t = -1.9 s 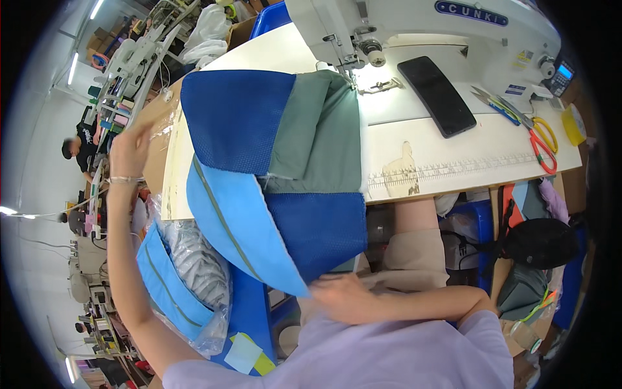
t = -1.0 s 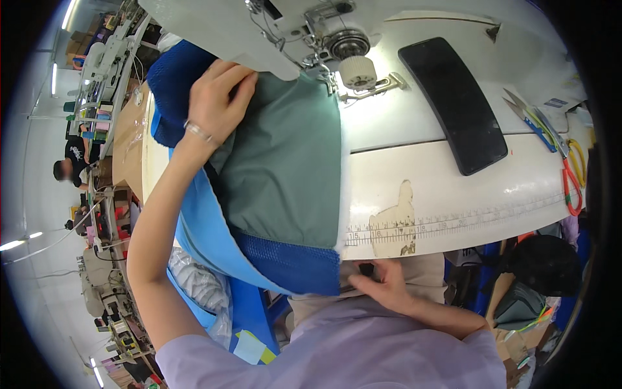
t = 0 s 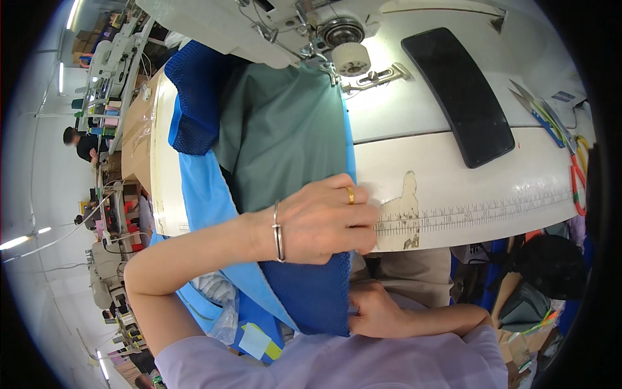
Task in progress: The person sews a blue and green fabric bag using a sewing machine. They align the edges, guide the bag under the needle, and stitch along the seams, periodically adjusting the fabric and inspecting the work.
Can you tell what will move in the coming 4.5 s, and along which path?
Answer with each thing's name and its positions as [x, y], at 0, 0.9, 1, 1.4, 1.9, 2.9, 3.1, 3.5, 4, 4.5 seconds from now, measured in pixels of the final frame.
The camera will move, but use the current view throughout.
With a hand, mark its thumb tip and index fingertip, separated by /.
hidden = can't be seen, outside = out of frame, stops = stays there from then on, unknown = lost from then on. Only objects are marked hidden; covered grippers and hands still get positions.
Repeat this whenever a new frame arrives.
blue and green fabric bag: [267, 190] [270, 176] [271, 173] [279, 170] [271, 162] [267, 156] [266, 152] [266, 156] [252, 187] [267, 182]
left hand: [338, 241]/[356, 243] [325, 189]/[341, 151] [328, 187]/[347, 151] [329, 194]/[353, 167] [328, 126]/[344, 113] [319, 149]/[345, 129] [323, 122]/[347, 111] [342, 186]/[366, 159] [248, 244]/[254, 202] [305, 237]/[306, 213]
right hand: [335, 316]/[339, 309] [329, 306]/[321, 293] [332, 305]/[324, 285] [338, 320]/[334, 293] [336, 289]/[335, 257] [331, 278]/[333, 279] [330, 274]/[331, 273] [331, 283]/[346, 283] [322, 296]/[311, 278] [342, 293]/[339, 290]

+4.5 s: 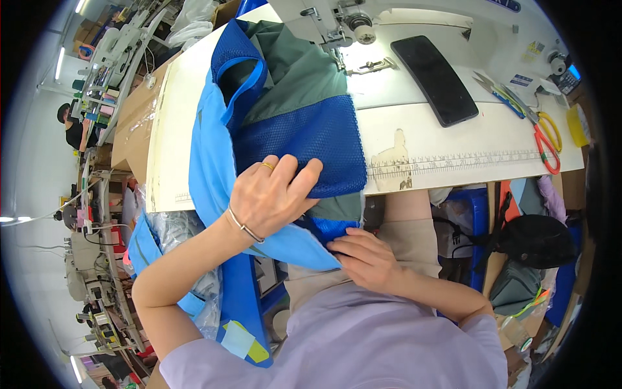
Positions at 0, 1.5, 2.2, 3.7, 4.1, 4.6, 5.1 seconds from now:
blue and green fabric bag: [277, 146] [283, 142] [280, 145] [282, 137] [281, 137] [280, 134] [266, 128]
left hand: [308, 198]/[314, 165] [313, 162]/[340, 165] [311, 191]/[320, 181] [315, 173]/[339, 172] [310, 166]/[347, 148] [320, 199]/[342, 129] [276, 166]/[289, 141]
right hand: [340, 263]/[337, 258] [327, 301]/[318, 284] [325, 307]/[314, 290] [357, 222]/[355, 210] [357, 223]/[354, 211] [368, 219]/[361, 200] [337, 215]/[327, 198]

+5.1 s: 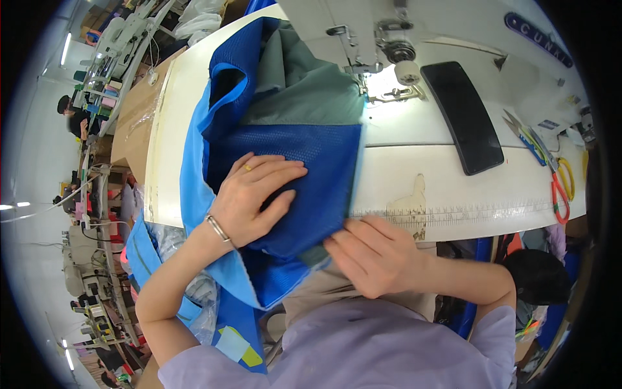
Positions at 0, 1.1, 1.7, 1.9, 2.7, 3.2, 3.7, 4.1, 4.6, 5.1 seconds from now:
blue and green fabric bag: [272, 156] [276, 152] [277, 143] [276, 132] [276, 125] [277, 128] [272, 156] [278, 158] stops
left hand: [281, 197]/[297, 170] [335, 173]/[364, 144] [341, 176]/[373, 140] [340, 152]/[371, 122] [332, 132]/[369, 111] [325, 208]/[337, 136] [295, 194]/[330, 164] [341, 190]/[377, 173] [327, 221]/[353, 194] [343, 230]/[350, 203]
right hand: [343, 257]/[334, 241] [364, 261]/[357, 244] [378, 257]/[369, 242] [379, 236]/[366, 222] [377, 218]/[366, 203] [378, 213]/[363, 196] [340, 281]/[330, 273] [349, 281]/[341, 270] stops

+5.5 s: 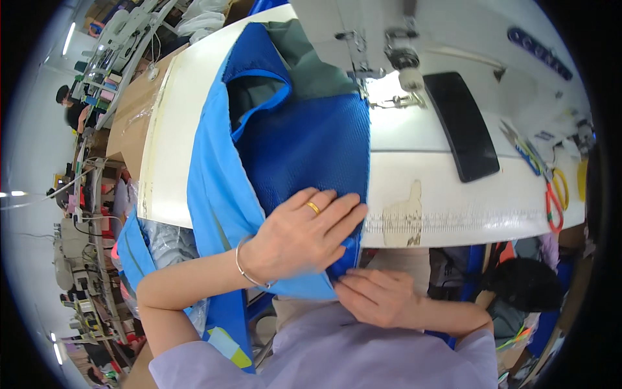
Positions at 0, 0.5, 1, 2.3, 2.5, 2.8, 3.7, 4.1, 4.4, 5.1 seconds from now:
blue and green fabric bag: [277, 156] [275, 147] [282, 124] [296, 95] [297, 94] [278, 105] [256, 114] [289, 120] [283, 115] [282, 124]
left hand: [335, 242]/[361, 207] [344, 227]/[371, 189] [348, 178]/[375, 142] [387, 126]/[380, 119] [389, 126]/[382, 118] [365, 128]/[363, 117] [267, 173]/[286, 155] [168, 147]/[180, 134] [335, 147]/[362, 121] [334, 148]/[353, 128]
right hand: [348, 294]/[341, 283] [365, 282]/[356, 268] [378, 237]/[366, 219] [368, 283]/[367, 279] [363, 287]/[361, 285] [372, 262]/[371, 261] [334, 252]/[338, 243] [358, 230]/[356, 214] [366, 224]/[364, 210] [371, 233]/[368, 205]

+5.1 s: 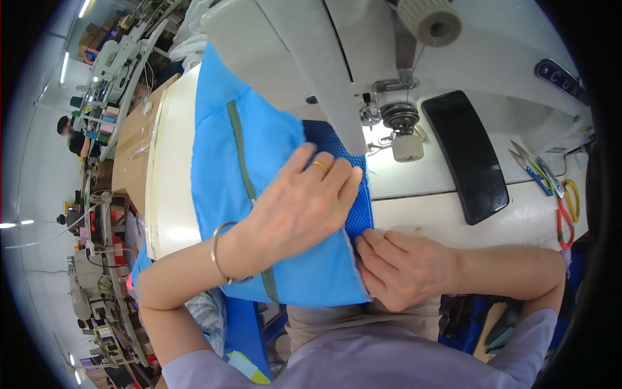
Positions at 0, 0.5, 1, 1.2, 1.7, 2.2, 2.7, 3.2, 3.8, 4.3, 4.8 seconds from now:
blue and green fabric bag: [272, 175] [268, 186] [269, 191] [266, 187] [265, 188] [270, 192] [281, 198] stops
left hand: [329, 195]/[348, 171] [322, 174]/[330, 165] [318, 185]/[342, 151] [320, 187]/[339, 155] [330, 184]/[341, 159] [334, 186]/[350, 171] [328, 177]/[341, 169] [318, 185]/[343, 171] [325, 184]/[335, 178] [325, 185]/[339, 177] [326, 176]/[340, 171]

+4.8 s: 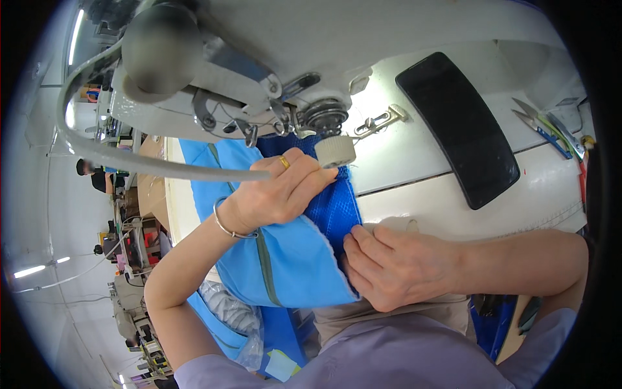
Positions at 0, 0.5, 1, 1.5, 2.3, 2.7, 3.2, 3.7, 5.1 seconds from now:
blue and green fabric bag: [272, 209] [265, 206] [260, 183] [261, 175] [262, 162] [261, 151] [254, 150] [260, 145] [255, 151]
left hand: [316, 175]/[325, 168] [307, 205]/[335, 178] [321, 202]/[342, 179] [328, 189]/[341, 173] [332, 172]/[341, 155] [329, 156]/[337, 141] [322, 150]/[329, 142] [323, 145]/[331, 141] [317, 153]/[328, 146]
right hand: [363, 273]/[364, 252] [371, 270]/[360, 249] [372, 273]/[361, 249] [375, 272]/[362, 248] [384, 247]/[366, 232] [383, 240]/[356, 214] [379, 230]/[353, 200] [398, 115]/[394, 94] [361, 194]/[354, 181]

